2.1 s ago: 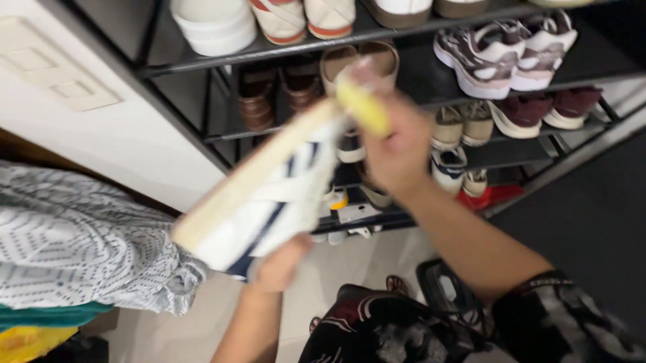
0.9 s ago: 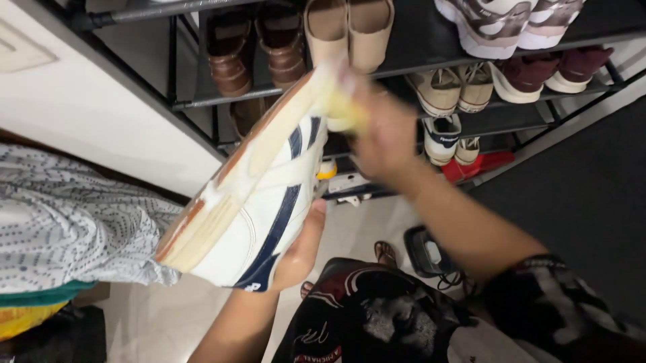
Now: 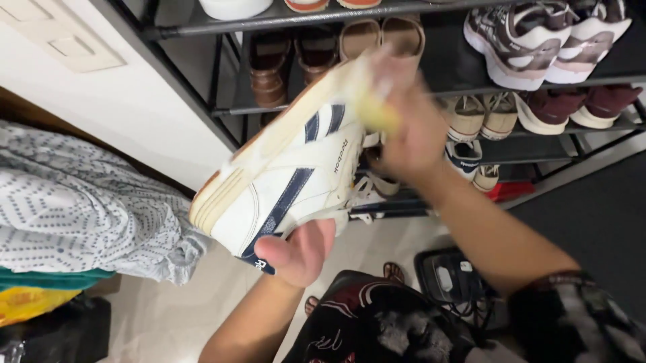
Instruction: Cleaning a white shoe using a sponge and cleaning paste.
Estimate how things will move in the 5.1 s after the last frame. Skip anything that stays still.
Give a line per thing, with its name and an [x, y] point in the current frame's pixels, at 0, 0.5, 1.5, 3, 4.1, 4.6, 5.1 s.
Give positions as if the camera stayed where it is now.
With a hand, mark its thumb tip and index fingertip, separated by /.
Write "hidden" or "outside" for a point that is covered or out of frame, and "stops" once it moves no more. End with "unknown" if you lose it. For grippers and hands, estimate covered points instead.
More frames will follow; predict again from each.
white Reebok sneaker with navy stripes: [288, 166] [278, 153] [254, 160] [266, 186] [250, 178] [242, 175] [243, 159]
round yellow sponge: [376, 109] [407, 97] [396, 132] [356, 168] [308, 166] [312, 176] [366, 185]
left hand: [265, 246]/[303, 151] [212, 209]/[252, 135] [281, 162]/[280, 152] [208, 151]/[242, 145] [297, 216]/[288, 235] [304, 244]/[291, 245] [300, 266]/[272, 260]
right hand: [362, 132]/[348, 94] [416, 101]/[407, 78] [403, 141]/[407, 126] [364, 174]/[353, 158] [319, 183]/[309, 170] [325, 194]/[304, 169] [379, 178]/[364, 170]

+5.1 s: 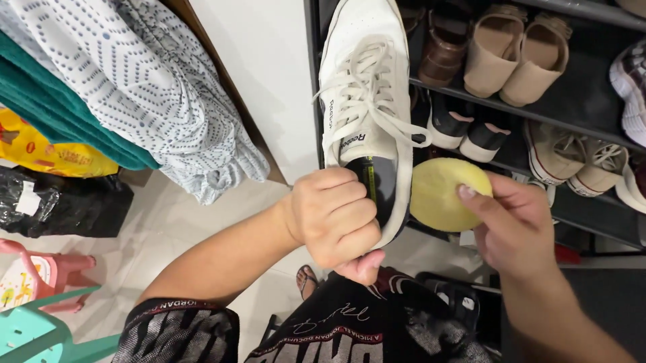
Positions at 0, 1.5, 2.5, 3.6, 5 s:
white Reebok sneaker with navy stripes: [365, 116] [423, 115] [393, 124] [398, 90] [378, 123]
round yellow sponge: [448, 194] hidden [430, 163] [407, 138] [477, 103]
left hand: [378, 245]/[351, 227] [403, 241]/[409, 199] [340, 150]/[361, 136] [340, 159]/[351, 160] [334, 166]/[353, 139]
right hand: [468, 193]/[452, 178] [431, 182]/[403, 160] [415, 184]/[422, 148] [390, 164]/[394, 147] [485, 99]/[495, 100]

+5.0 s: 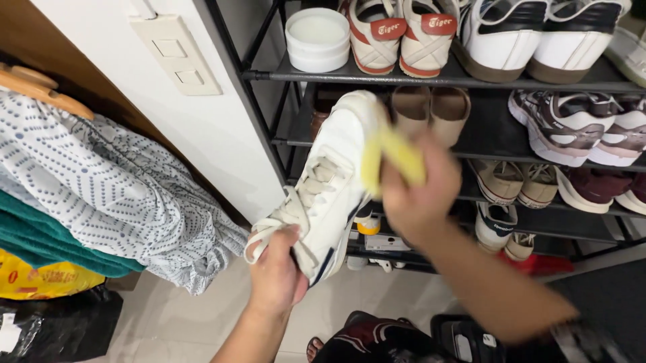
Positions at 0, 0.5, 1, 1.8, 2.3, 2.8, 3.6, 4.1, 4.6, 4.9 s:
white Reebok sneaker with navy stripes: [325, 187] [290, 205] [241, 224] [199, 223] [165, 243] [196, 239] [395, 258] [428, 267] [495, 249] [488, 221]
white Reebok sneaker with navy stripes: [495, 225] [495, 225] [495, 225] [495, 225] [495, 225] [495, 225] [495, 225] [480, 225] [521, 301] [527, 327]
round yellow sponge: [390, 159] [414, 106] [293, 152] [202, 245] [168, 240] [319, 208] [485, 293] [484, 259] outside outside
left hand: [297, 230]/[309, 204] [325, 257]/[325, 247] [307, 268]/[298, 250] [259, 279]/[251, 266] [225, 287]/[222, 277] [231, 287]/[239, 270] [386, 290]/[388, 272] [424, 306]/[418, 292] [491, 279]/[485, 270] [497, 241]/[487, 238]
right hand: [394, 155]/[401, 155] [409, 106]/[414, 90] [308, 165]/[292, 151] [231, 251]/[222, 243] [182, 255]/[155, 244] [336, 224]/[320, 210] [498, 270]/[495, 264] [475, 240]/[486, 224] [519, 343]/[530, 341] outside

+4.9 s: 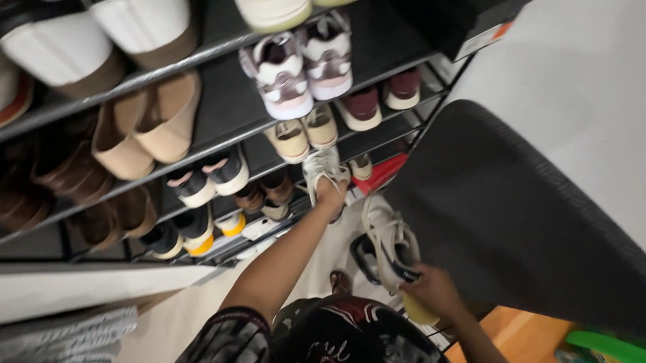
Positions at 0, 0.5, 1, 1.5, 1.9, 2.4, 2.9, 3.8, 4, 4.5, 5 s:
white Reebok sneaker with navy stripes: [324, 171] [328, 161] [325, 162] [310, 180] stops
white Reebok sneaker with navy stripes: [390, 242] [392, 242] [393, 235] [346, 260] [261, 266] [180, 293] [58, 345] outside outside outside outside
round yellow sponge: [419, 307] [421, 311] [422, 307] [386, 300] [357, 264] [249, 308] outside outside outside outside outside
left hand: [345, 180]/[338, 180] [354, 180]/[332, 146] [339, 175]/[332, 163] [348, 231]/[351, 221] [236, 283]/[238, 272] [126, 344]/[104, 359] outside/[58, 352] outside outside outside outside
right hand: [401, 285]/[407, 275] [402, 288]/[411, 279] [401, 284]/[411, 272] [362, 287]/[363, 271] [328, 241]/[325, 239] [221, 279]/[223, 267] [82, 362]/[78, 331] outside outside outside outside

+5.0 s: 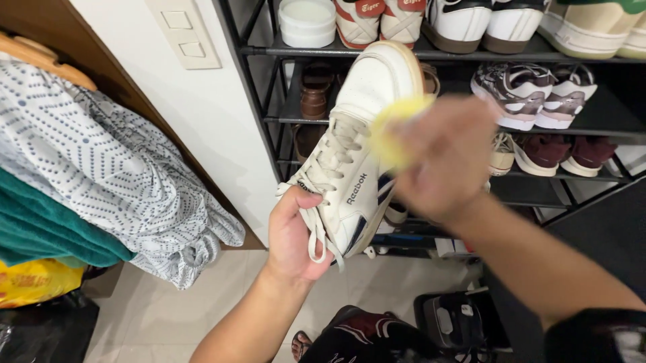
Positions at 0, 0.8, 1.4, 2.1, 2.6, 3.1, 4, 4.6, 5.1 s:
white Reebok sneaker with navy stripes: [353, 156] [337, 156] [324, 156] [316, 148] [303, 131] [305, 132] [322, 131] [296, 118] [322, 134]
round yellow sponge: [400, 131] [349, 178] [358, 177] [349, 205] [312, 191] [319, 182] [343, 123] [350, 188] [397, 128]
left hand: [313, 196]/[350, 159] [307, 200]/[331, 162] [301, 206]/[314, 165] [278, 191]/[306, 146] [275, 184]/[294, 130] [281, 180]/[299, 127] [297, 177]/[319, 130] [269, 162]/[288, 110] [292, 190]/[315, 147]
right hand: [402, 152]/[395, 126] [357, 211]/[356, 194] [361, 179]/[361, 157] [362, 197]/[365, 185] [330, 177]/[322, 162] [326, 188]/[325, 171] [342, 158]/[338, 136] [353, 194]/[354, 188] [388, 139]/[400, 132]

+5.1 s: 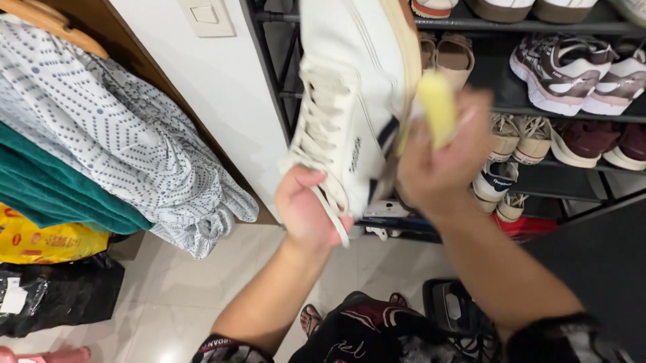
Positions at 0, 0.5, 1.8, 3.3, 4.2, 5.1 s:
white Reebok sneaker with navy stripes: [348, 111] [368, 138] [355, 162] [333, 188] [362, 162] [343, 163]
round yellow sponge: [434, 107] [434, 88] [478, 68] [400, 159] [429, 151] [415, 152]
left hand: [313, 172]/[339, 125] [324, 191]/[363, 160] [306, 187]/[335, 174] [370, 234]/[375, 224] [366, 203]/[370, 181] [357, 202]/[364, 186]
right hand: [422, 120]/[437, 112] [434, 106]/[443, 91] [467, 72]/[472, 64] [422, 176]/[394, 152] [435, 152]/[437, 140] [426, 153]/[421, 132]

